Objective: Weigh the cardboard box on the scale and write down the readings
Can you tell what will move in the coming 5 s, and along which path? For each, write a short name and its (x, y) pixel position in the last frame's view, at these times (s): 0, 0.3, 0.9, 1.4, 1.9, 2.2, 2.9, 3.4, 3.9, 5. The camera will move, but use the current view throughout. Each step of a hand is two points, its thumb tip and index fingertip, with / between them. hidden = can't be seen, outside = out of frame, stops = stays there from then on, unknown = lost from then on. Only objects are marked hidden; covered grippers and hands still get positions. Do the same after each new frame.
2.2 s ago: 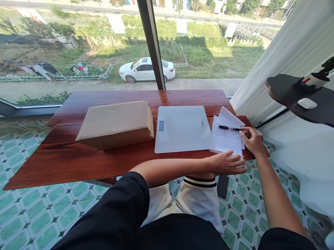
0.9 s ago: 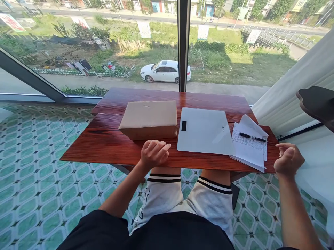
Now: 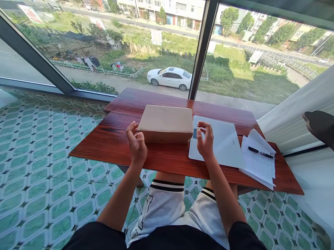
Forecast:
brown cardboard box: (166, 124) (166, 124) (165, 123) (164, 123) (165, 121) (173, 120) (202, 121) (222, 126) (227, 129) (236, 132)
left hand: (139, 133)/(134, 123) (147, 132)/(139, 124) (154, 138)/(141, 128) (154, 137)/(141, 128) (156, 138)/(141, 127) (164, 136)/(149, 125) (190, 137)/(176, 124) (204, 139)/(194, 125) (207, 141)/(200, 127) (184, 143)/(184, 139)
right hand: (199, 130)/(197, 124) (186, 136)/(192, 121) (181, 141)/(186, 123) (182, 141)/(184, 124) (186, 139)/(188, 123) (193, 139)/(196, 123) (218, 143)/(225, 128) (237, 146)/(242, 131) (242, 147)/(247, 133) (255, 157)/(251, 154)

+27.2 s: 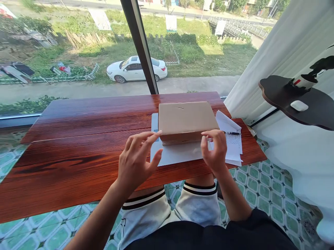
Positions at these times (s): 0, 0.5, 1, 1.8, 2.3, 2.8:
brown cardboard box: (187, 122) (187, 122) (189, 122) (175, 121) (134, 129) (104, 140)
left hand: (160, 150)/(161, 133) (160, 130)/(157, 121) unknown
right hand: (204, 139)/(202, 137) (215, 126)/(212, 122) (215, 126)/(212, 123) (205, 128)/(201, 123) (167, 134)/(164, 126) (138, 143)/(137, 132)

